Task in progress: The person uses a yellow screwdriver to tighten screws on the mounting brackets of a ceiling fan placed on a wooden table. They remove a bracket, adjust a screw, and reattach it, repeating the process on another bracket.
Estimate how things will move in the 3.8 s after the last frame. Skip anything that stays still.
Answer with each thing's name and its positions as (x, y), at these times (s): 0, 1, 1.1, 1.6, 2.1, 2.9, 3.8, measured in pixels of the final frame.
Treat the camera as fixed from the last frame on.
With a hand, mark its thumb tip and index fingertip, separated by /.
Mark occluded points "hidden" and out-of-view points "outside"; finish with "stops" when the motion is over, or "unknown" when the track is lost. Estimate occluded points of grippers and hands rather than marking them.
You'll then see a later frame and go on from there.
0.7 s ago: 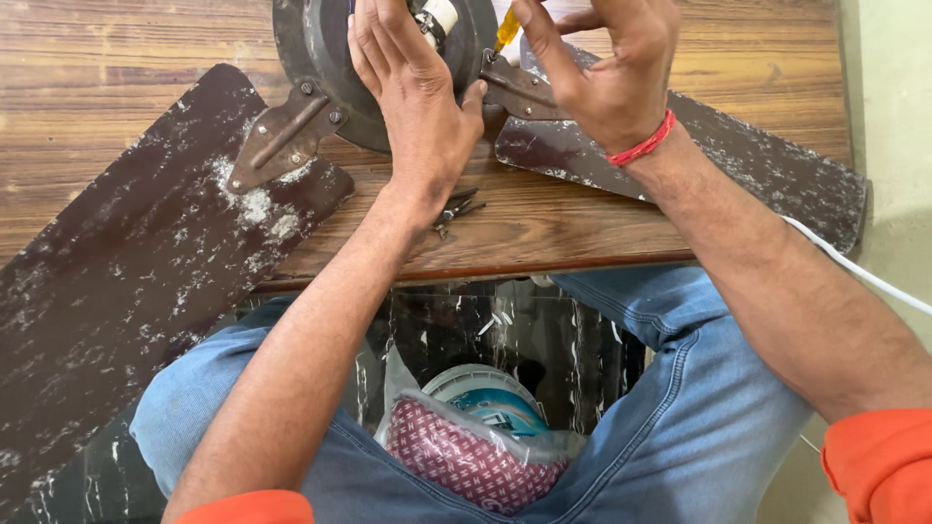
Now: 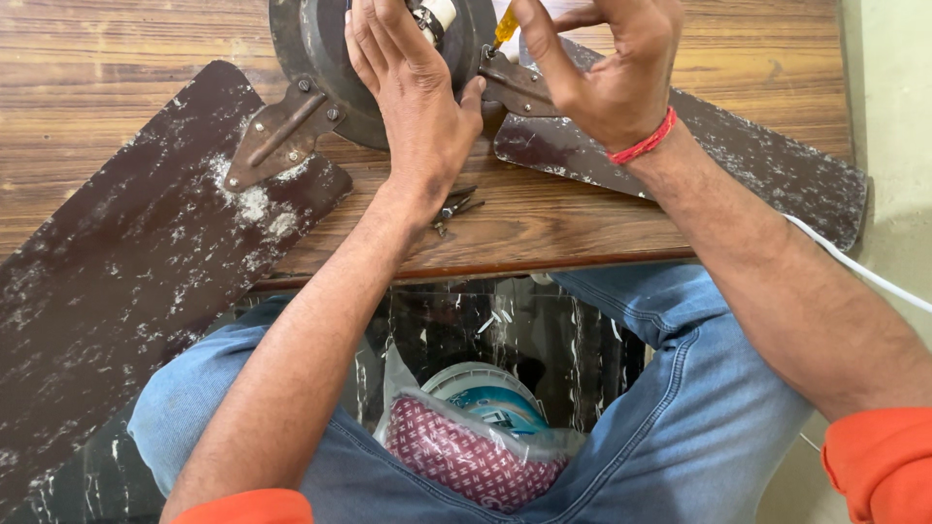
right hand: (533, 4)/outside (530, 11)/outside (531, 9)/outside (531, 15)/(532, 6) stops

